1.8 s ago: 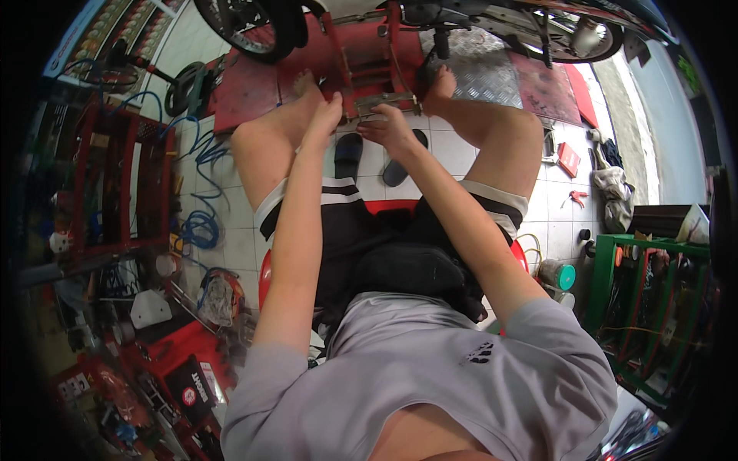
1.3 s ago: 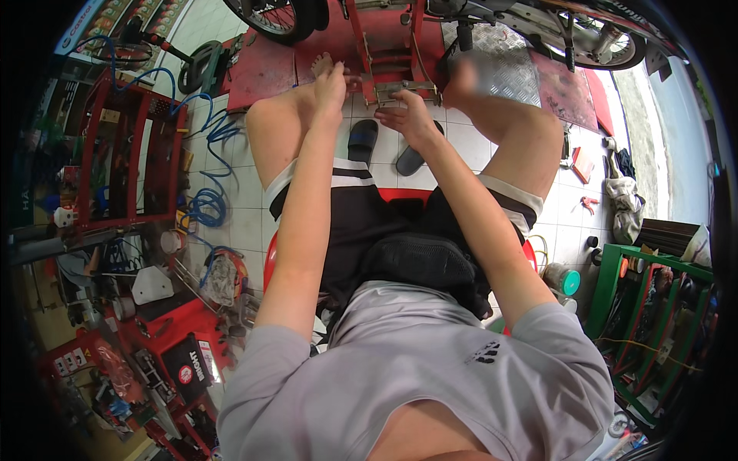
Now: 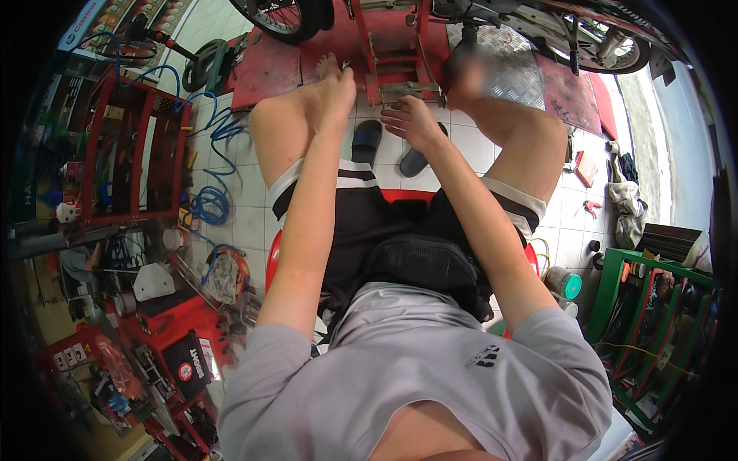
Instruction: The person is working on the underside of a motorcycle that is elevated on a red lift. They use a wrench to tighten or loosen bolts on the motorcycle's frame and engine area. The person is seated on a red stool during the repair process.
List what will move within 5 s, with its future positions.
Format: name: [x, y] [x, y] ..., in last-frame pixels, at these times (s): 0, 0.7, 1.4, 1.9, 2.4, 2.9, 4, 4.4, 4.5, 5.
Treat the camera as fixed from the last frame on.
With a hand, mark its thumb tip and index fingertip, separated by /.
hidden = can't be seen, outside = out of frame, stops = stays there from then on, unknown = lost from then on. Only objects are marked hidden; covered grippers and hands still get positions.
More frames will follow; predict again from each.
left hand: [345, 62]/[339, 58] [351, 71]/[353, 76] [358, 72]/[362, 79] [358, 66]/[364, 72] [343, 58]/[355, 65] [350, 68]/[358, 78] [360, 68]/[366, 77] [384, 92]/[378, 97] [385, 93]/[377, 97] [390, 98]/[377, 89]
right hand: [403, 99]/[391, 104] [401, 95]/[391, 100] [403, 95]/[395, 100] [406, 96]/[397, 100] [405, 96]/[394, 102] [405, 95]/[398, 101] [422, 95]/[402, 99] [435, 95]/[419, 98] [433, 94]/[418, 97] [409, 117]/[422, 114]

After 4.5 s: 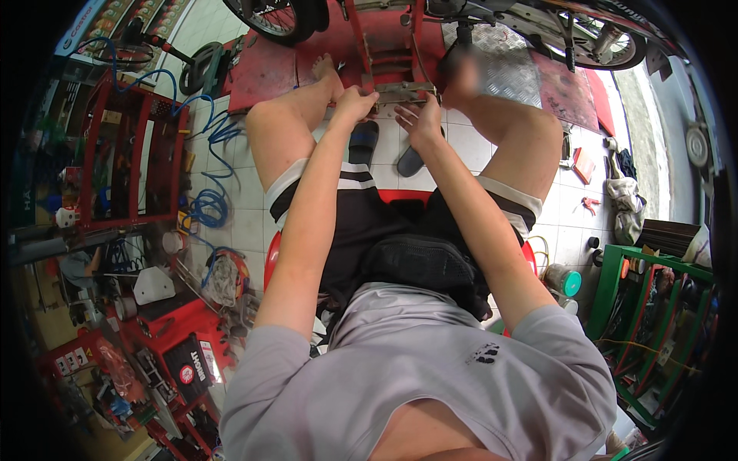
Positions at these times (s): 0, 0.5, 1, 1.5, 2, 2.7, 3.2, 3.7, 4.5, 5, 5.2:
rusty metal swingarm frame: [404, 90] [400, 90] [400, 90] [406, 99] [401, 100] [399, 101] [393, 100] [391, 103] [397, 102] [401, 101] [403, 101]
left hand: [378, 93]/[370, 97] [383, 98]/[370, 89] [390, 99]/[389, 104] [388, 103]/[384, 110] [379, 108]/[383, 105] [411, 133]/[407, 142] [416, 291]/[436, 248] [417, 289]/[429, 250] [415, 302]/[423, 279] [384, 143]/[380, 128] [381, 74]/[377, 76]
right hand: [427, 93]/[412, 97] [403, 116]/[416, 113] [424, 88]/[431, 98] [423, 95]/[428, 101] [418, 95]/[416, 98] [408, 92]/[414, 90] [416, 87]/[431, 76] [413, 88]/[429, 76] [412, 85]/[428, 72] [413, 82]/[422, 71] [426, 77]/[429, 85]

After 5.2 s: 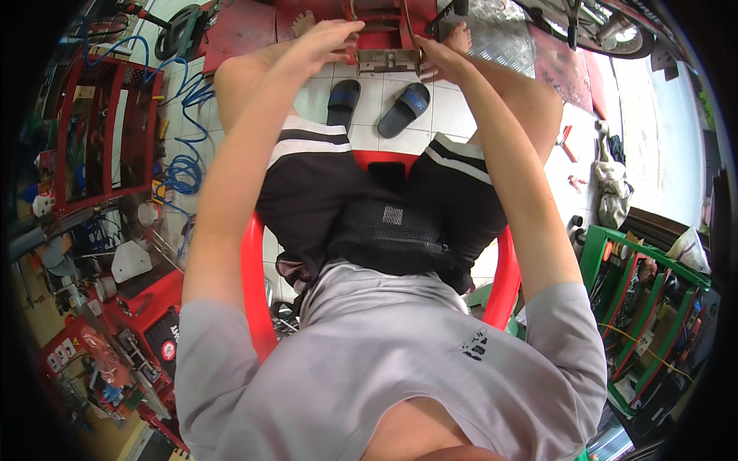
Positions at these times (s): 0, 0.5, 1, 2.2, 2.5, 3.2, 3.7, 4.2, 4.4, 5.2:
left hand: [365, 29]/[361, 31] [366, 39]/[364, 56] [275, 1]/[281, 24] [287, 37]/[306, 49] [287, 38]/[304, 49] [258, 28]/[273, 35] [329, 20]/[322, 41] [347, 29]/[332, 45] [348, 42]/[345, 39] [356, 78]/[349, 77]
right hand: [415, 36]/[417, 45] [414, 33]/[408, 55] [407, 42]/[424, 42] [413, 29]/[435, 23] [422, 18]/[433, 22] [441, 20]/[454, 19] [466, 36]/[460, 55] [453, 47]/[450, 60] [435, 39]/[429, 50] [401, 63]/[402, 65]

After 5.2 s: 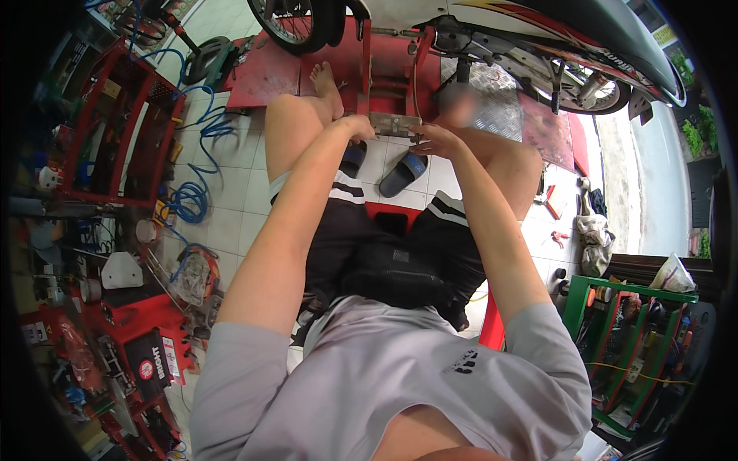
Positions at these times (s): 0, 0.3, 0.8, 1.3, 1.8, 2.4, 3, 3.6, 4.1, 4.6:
rusty metal swingarm frame: [394, 126] [392, 121] [395, 122] [390, 126] [371, 121] [375, 123] [373, 126] [393, 129] stops
left hand: [369, 137]/[363, 135] [368, 131]/[359, 129] [370, 137]/[360, 134] [391, 152]/[379, 158] [387, 160]/[388, 161] [386, 160]/[387, 162] [394, 147]/[399, 148] [383, 81]/[379, 81] [358, 54]/[358, 54] [357, 35]/[357, 30]
right hand: [410, 127]/[409, 129] [412, 113]/[411, 126] [411, 112]/[412, 127] [405, 117]/[412, 116] [334, 80]/[327, 102] [329, 77]/[331, 89] [339, 69]/[330, 92] [444, 84]/[437, 87] [436, 61]/[428, 63] [441, 45]/[443, 39]

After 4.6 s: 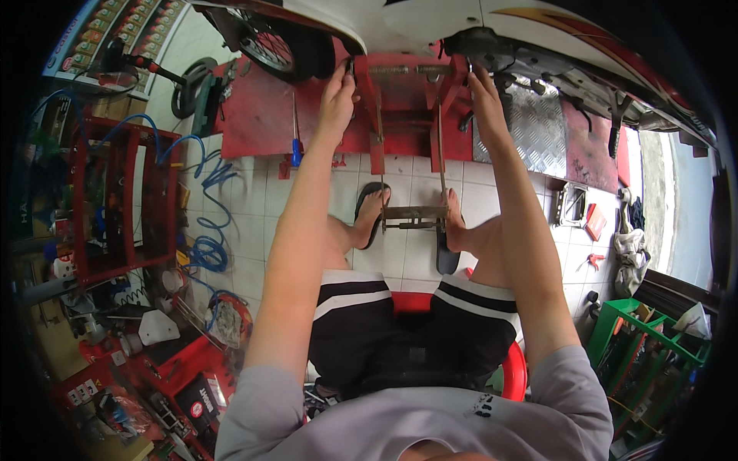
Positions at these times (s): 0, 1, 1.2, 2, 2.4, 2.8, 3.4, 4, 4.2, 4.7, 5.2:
large threaded clamp screw with round knob: [382, 69] [375, 71] [376, 71] [372, 71] [369, 71] [368, 72] [364, 72] stops
left hand: [349, 73]/[349, 59] [312, 59]/[332, 67] [308, 60]/[328, 65] [317, 61]/[331, 74] [311, 61]/[326, 67] [312, 61]/[322, 71] [308, 61]/[324, 72] [304, 59]/[324, 68] [302, 62]/[319, 71] [303, 58]/[319, 67] [299, 57]/[318, 64]

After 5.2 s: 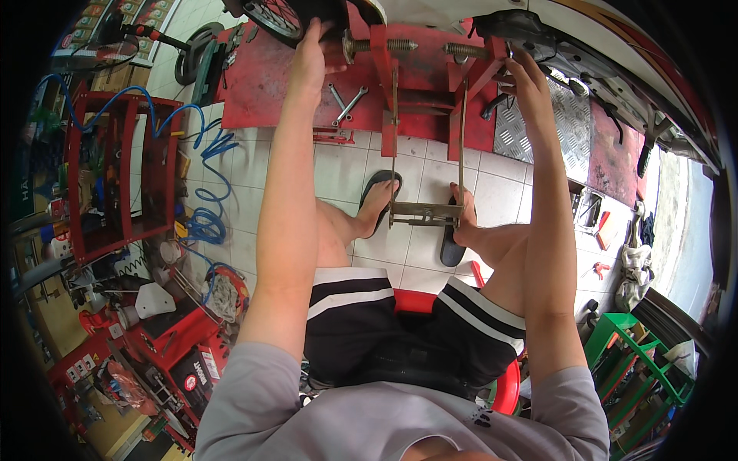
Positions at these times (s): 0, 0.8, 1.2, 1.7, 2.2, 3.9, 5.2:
left hand: [309, 22]/[332, 31] [316, 23]/[339, 37] [305, 24]/[333, 41] [306, 24]/[334, 39] [306, 23]/[332, 38] [329, 33]/[342, 43] [327, 30]/[341, 60]

